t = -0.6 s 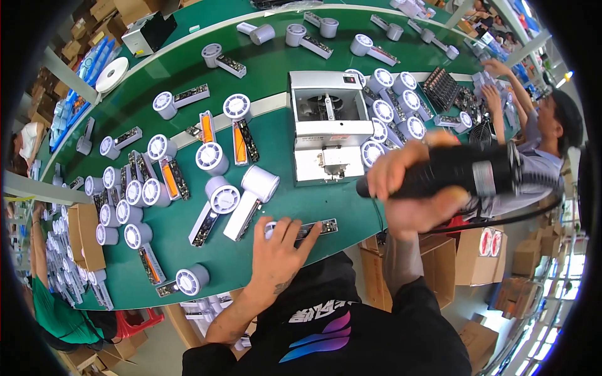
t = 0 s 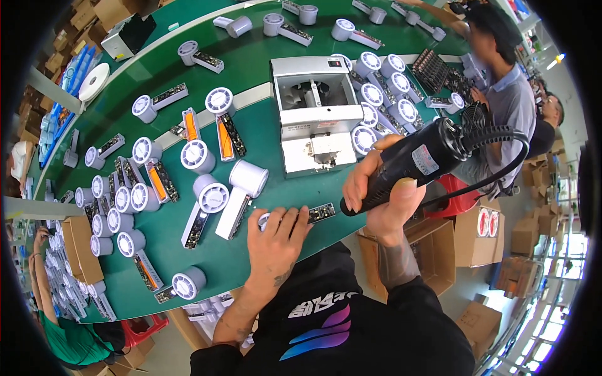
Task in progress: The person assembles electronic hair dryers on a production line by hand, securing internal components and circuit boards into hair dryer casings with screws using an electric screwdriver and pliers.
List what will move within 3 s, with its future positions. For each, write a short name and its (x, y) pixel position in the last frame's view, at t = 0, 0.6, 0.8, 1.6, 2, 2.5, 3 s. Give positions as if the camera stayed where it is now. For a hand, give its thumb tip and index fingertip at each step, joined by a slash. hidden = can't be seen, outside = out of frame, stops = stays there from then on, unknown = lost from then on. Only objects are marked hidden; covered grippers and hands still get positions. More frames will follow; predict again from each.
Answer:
black electric screwdriver: (406, 164) (406, 189) (410, 196) (391, 112) (445, 50) (458, 109) (386, 96)
left hand: (307, 227)/(304, 211) (307, 228)/(304, 212) (308, 228)/(304, 212) (301, 232)/(285, 198) (300, 229)/(282, 192) stops
right hand: (413, 186)/(376, 140) (405, 215)/(379, 168) (410, 229)/(382, 179) (401, 124)/(356, 104) (506, 114)/(438, 32) (489, 155)/(434, 58) (384, 105)/(353, 81)

